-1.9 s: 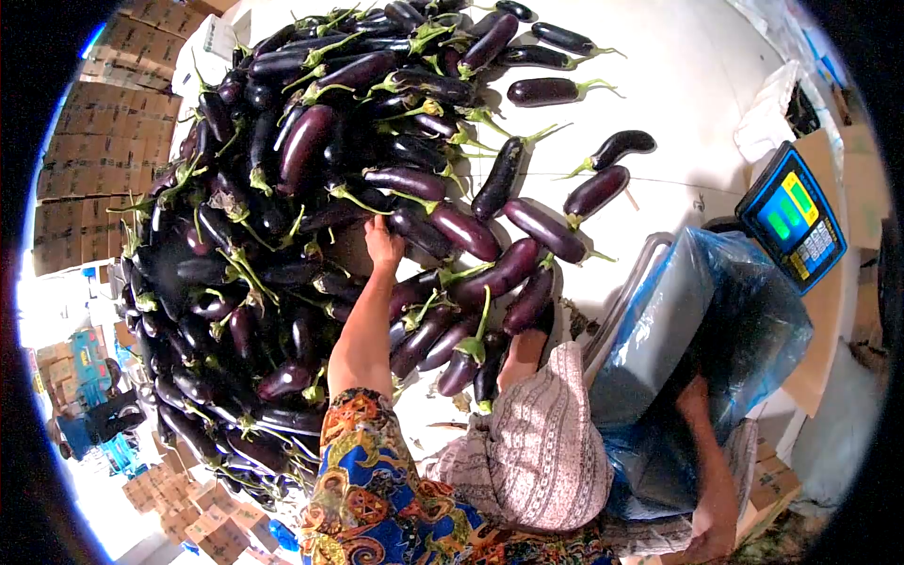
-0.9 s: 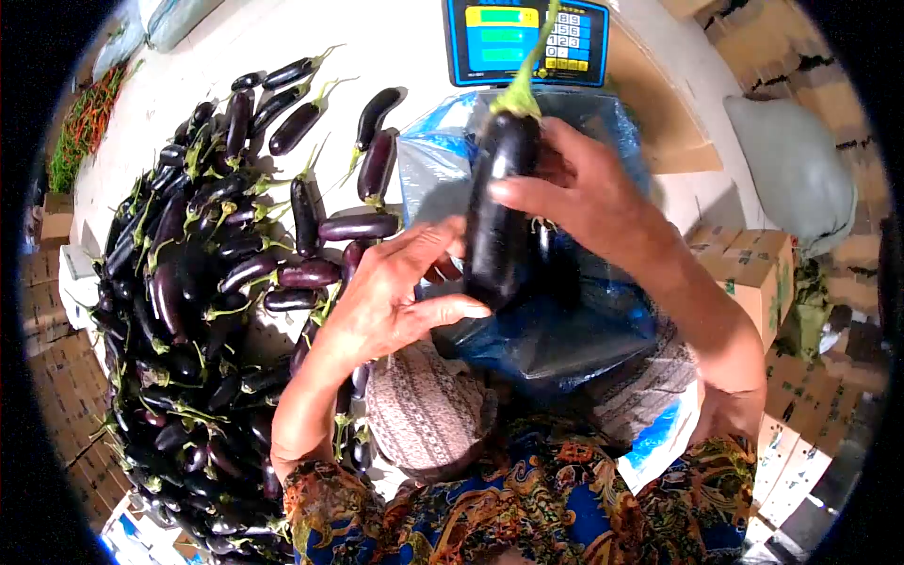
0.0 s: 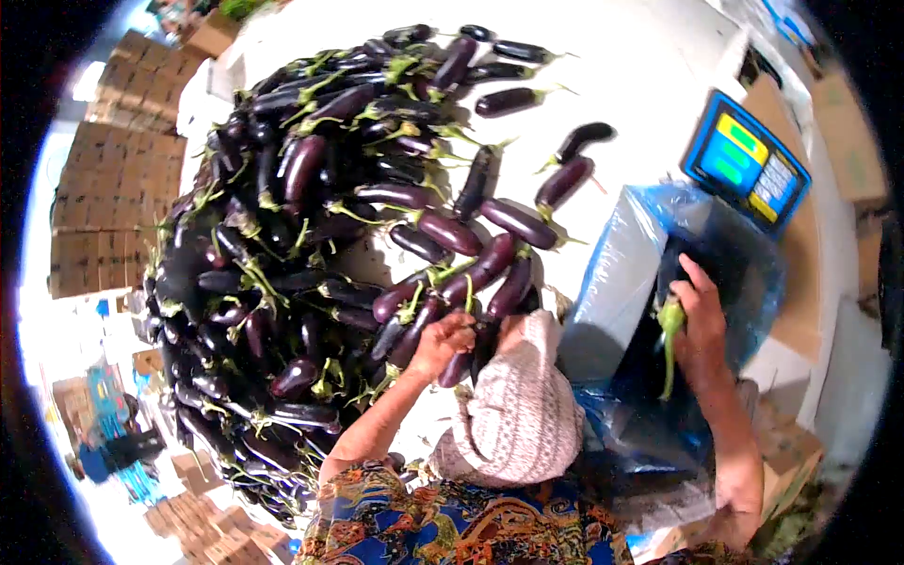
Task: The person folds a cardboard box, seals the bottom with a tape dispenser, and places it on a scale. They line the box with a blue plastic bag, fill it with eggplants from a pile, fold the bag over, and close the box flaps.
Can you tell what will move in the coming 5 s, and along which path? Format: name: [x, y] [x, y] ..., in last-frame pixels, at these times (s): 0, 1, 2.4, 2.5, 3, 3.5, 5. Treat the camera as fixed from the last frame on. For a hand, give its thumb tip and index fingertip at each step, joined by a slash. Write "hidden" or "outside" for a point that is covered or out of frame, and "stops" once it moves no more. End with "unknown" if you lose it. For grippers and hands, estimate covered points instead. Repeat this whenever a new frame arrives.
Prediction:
dark scuffed eggplant: [414, 107] [401, 97] [699, 293] [693, 289] hidden hidden hidden
left hand: [470, 332]/[474, 324] [393, 138]/[386, 112] [582, 271]/[595, 249] [561, 254]/[569, 241] [495, 160]/[497, 153] [403, 152]/[403, 139] [489, 81]/[486, 55]
right hand: [673, 303]/[678, 280] [666, 304]/[656, 295] [693, 318]/[687, 312] [687, 306]/[687, 302] [643, 303]/[654, 287] [651, 333]/[656, 322] [649, 330]/[649, 324]

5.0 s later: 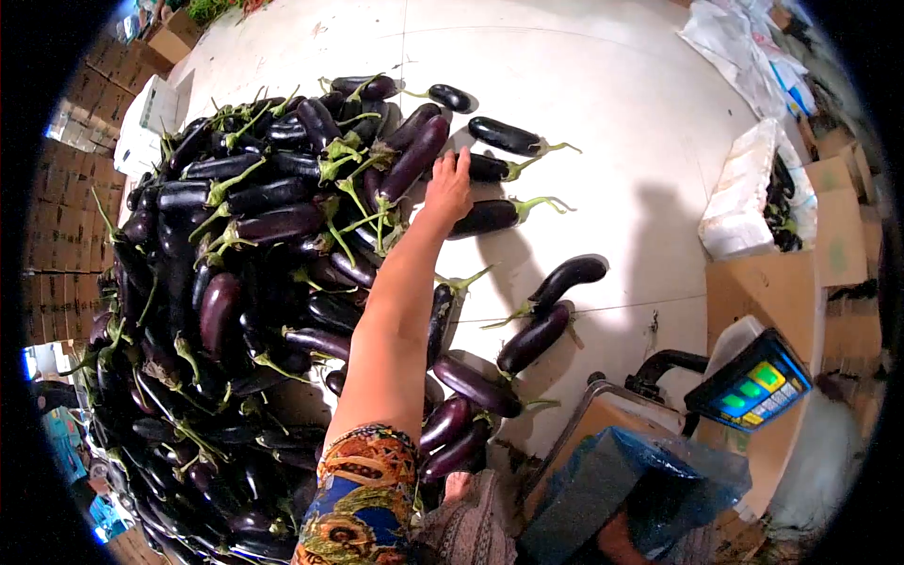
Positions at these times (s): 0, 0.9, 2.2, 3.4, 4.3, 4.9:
large glossy black eggplant: [479, 168] [464, 305] [550, 492] outside [637, 525] hidden
left hand: [459, 186]/[461, 148] [435, 296]/[486, 299] [560, 489]/[575, 486] outside/[635, 561] outside/[641, 536] [494, 531]/[503, 513]
right hand: [602, 502]/[603, 486] [578, 502]/[587, 484] [600, 527]/[617, 516] outside [617, 555]/[645, 525] [604, 526]/[625, 504]

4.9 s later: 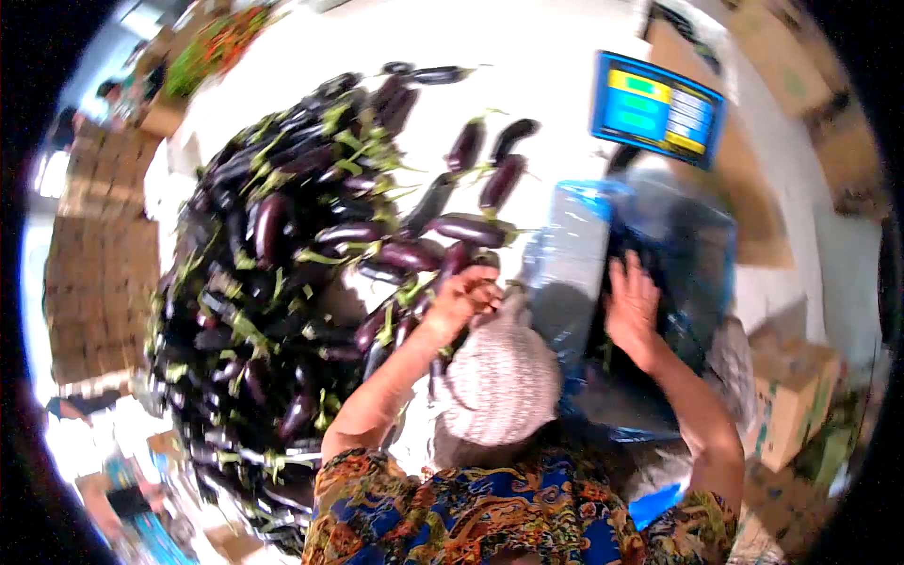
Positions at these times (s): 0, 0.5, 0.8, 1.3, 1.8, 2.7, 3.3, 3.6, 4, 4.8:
small glossy black eggplant: hidden [342, 208] [352, 208] [355, 228] [388, 232] hidden hidden hidden hidden hidden
purple eggplant with straight stem: hidden hidden hidden hidden hidden hidden hidden hidden [363, 168] [411, 164]
left hand: [489, 291]/[494, 277] [387, 247]/[380, 233] [361, 223]/[351, 195] [354, 234]/[346, 223] [390, 251]/[380, 216] [417, 300]/[419, 289] [385, 267]/[384, 275] [368, 239]/[352, 221] [365, 173]/[350, 163] [440, 222]/[439, 217]
right hand: [613, 297]/[617, 262] [614, 296]/[613, 259] [608, 269]/[622, 246] [642, 261]/[649, 251] [675, 273]/[668, 263] [606, 294]/[614, 261] [622, 268]/[618, 282] [603, 297]/[617, 262] [596, 279]/[605, 256] [588, 283]/[610, 258]

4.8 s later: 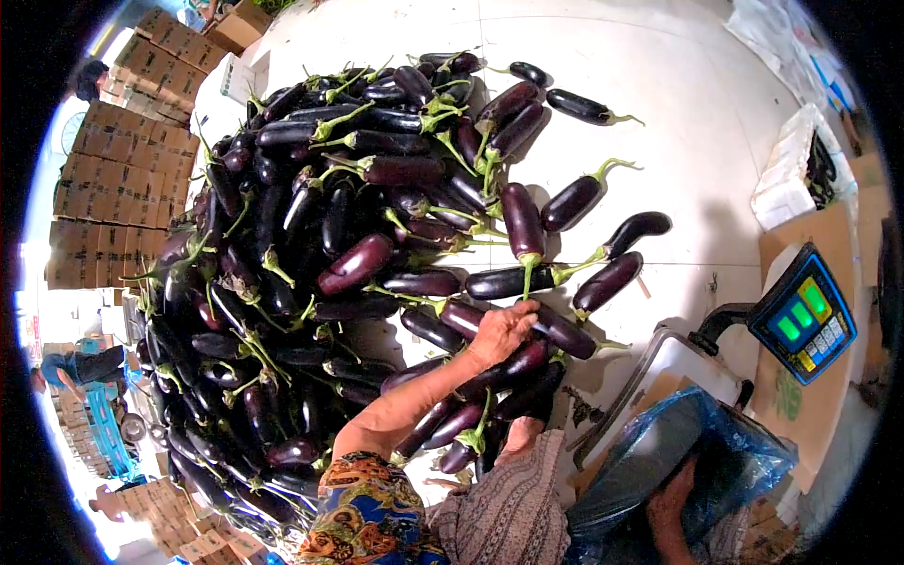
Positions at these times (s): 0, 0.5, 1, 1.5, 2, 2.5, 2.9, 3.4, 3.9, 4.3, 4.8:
large reddish-purple eggplant: [355, 264] [355, 264] [355, 264] [348, 267] [370, 284] stops
shiny black eggplant: [336, 219] [336, 219] [336, 219] [336, 219] [347, 205] [385, 265] [453, 306] [666, 482] [687, 543] [676, 563] outside
thick dark purple eggplant: [404, 169] [404, 169] [404, 169] [404, 169] [404, 169] [404, 169] [404, 169] [404, 169] [404, 169] [452, 275] [466, 220]
left hand: [533, 321]/[532, 307] [490, 280]/[489, 263] [452, 255]/[452, 238] [409, 244]/[406, 223] [359, 223]/[330, 210] [368, 266]/[397, 271] [449, 327]/[454, 297] [584, 378]/[596, 347] [431, 244]/[429, 243] [349, 226]/[358, 233] [472, 325]/[476, 316]
right hand: [654, 463]/[684, 440] [656, 463]/[688, 438] [651, 465]/[684, 441] [653, 460]/[684, 437] [654, 459]/[678, 440] [669, 463]/[686, 443] [674, 465]/[693, 452] [707, 466]/[725, 418] [718, 509]/[721, 479] [720, 543]/[721, 507] [733, 553]/[731, 531]

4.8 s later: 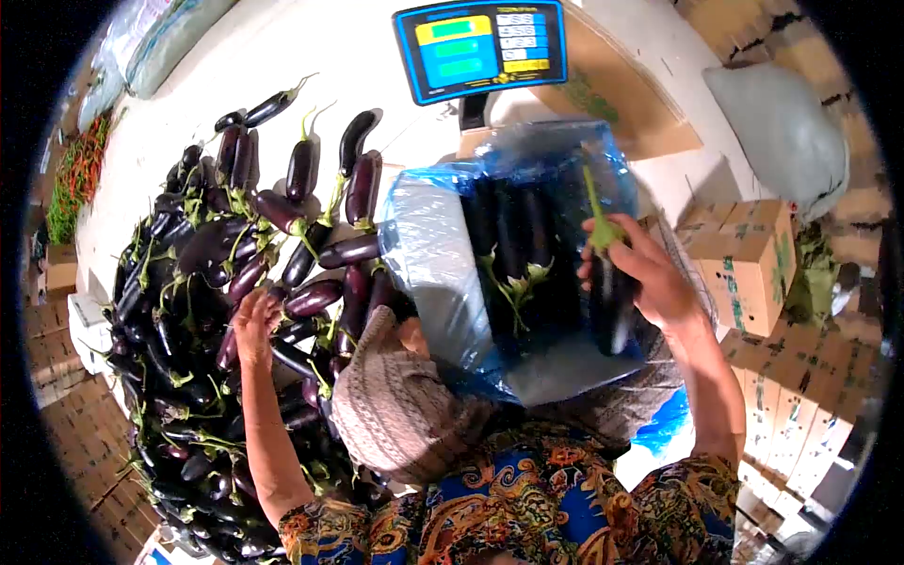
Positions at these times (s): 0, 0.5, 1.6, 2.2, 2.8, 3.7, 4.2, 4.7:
shiny black eggplant: [610, 299] [573, 283] hidden hidden hidden hidden hidden hidden
long dark purple eggplant: hidden hidden [296, 426] [274, 424] [557, 322] hidden hidden [547, 304]
plump dark eggplant with long stem: hidden hidden hidden hidden hidden [384, 454] [380, 464] [340, 455]
left hand: [263, 295]/[266, 289] [331, 350]/[331, 340] [339, 415]/[311, 400] [247, 426]/[247, 359] [300, 424]/[306, 403] [398, 451]/[376, 449] [366, 474]/[348, 445] [261, 451]/[256, 352]
right hand: [612, 240]/[588, 228] [538, 251]/[555, 235] [553, 395]/[544, 386] [431, 406]/[397, 325] [547, 306]/[559, 254] [538, 305]/[554, 253] [542, 299]/[556, 248] [540, 302]/[561, 269]

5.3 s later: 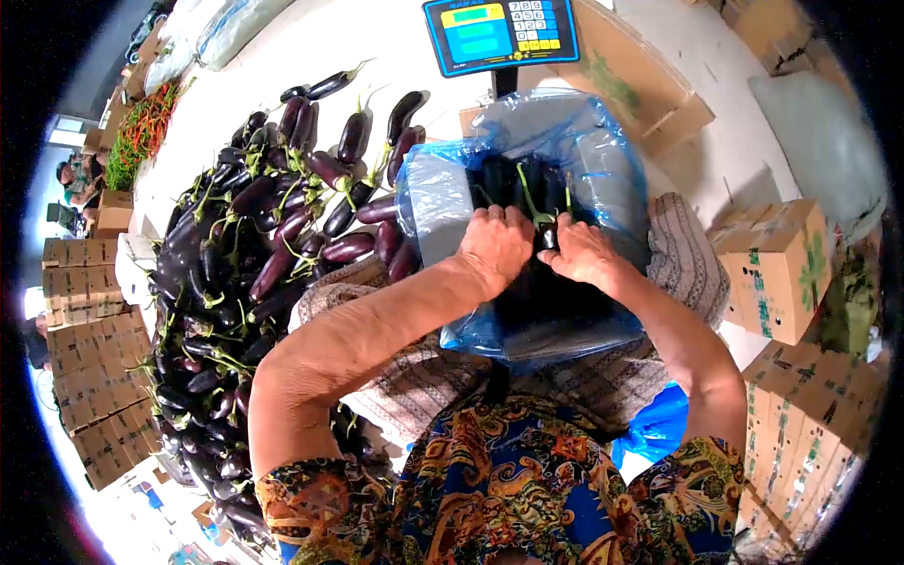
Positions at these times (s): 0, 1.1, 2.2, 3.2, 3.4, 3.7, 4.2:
plump dark eggplant with long stem: [511, 275] [510, 262] hidden [525, 255] stops
dark eggplant with long green stem: hidden [572, 249] [572, 249] [550, 255] [570, 250] [611, 169] [562, 183]
left hand: [510, 251]/[519, 230] [505, 301]/[522, 273] [513, 243]/[519, 209] [503, 246]/[525, 214] [494, 188]/[504, 128] [473, 182]/[482, 168] [389, 93]/[381, 68]
right hand: [543, 255]/[566, 231] [611, 196]/[620, 174] [620, 191]/[651, 157] [533, 245]/[546, 226] [560, 249]/[570, 220] [632, 202]/[654, 163] [568, 239]/[561, 235]

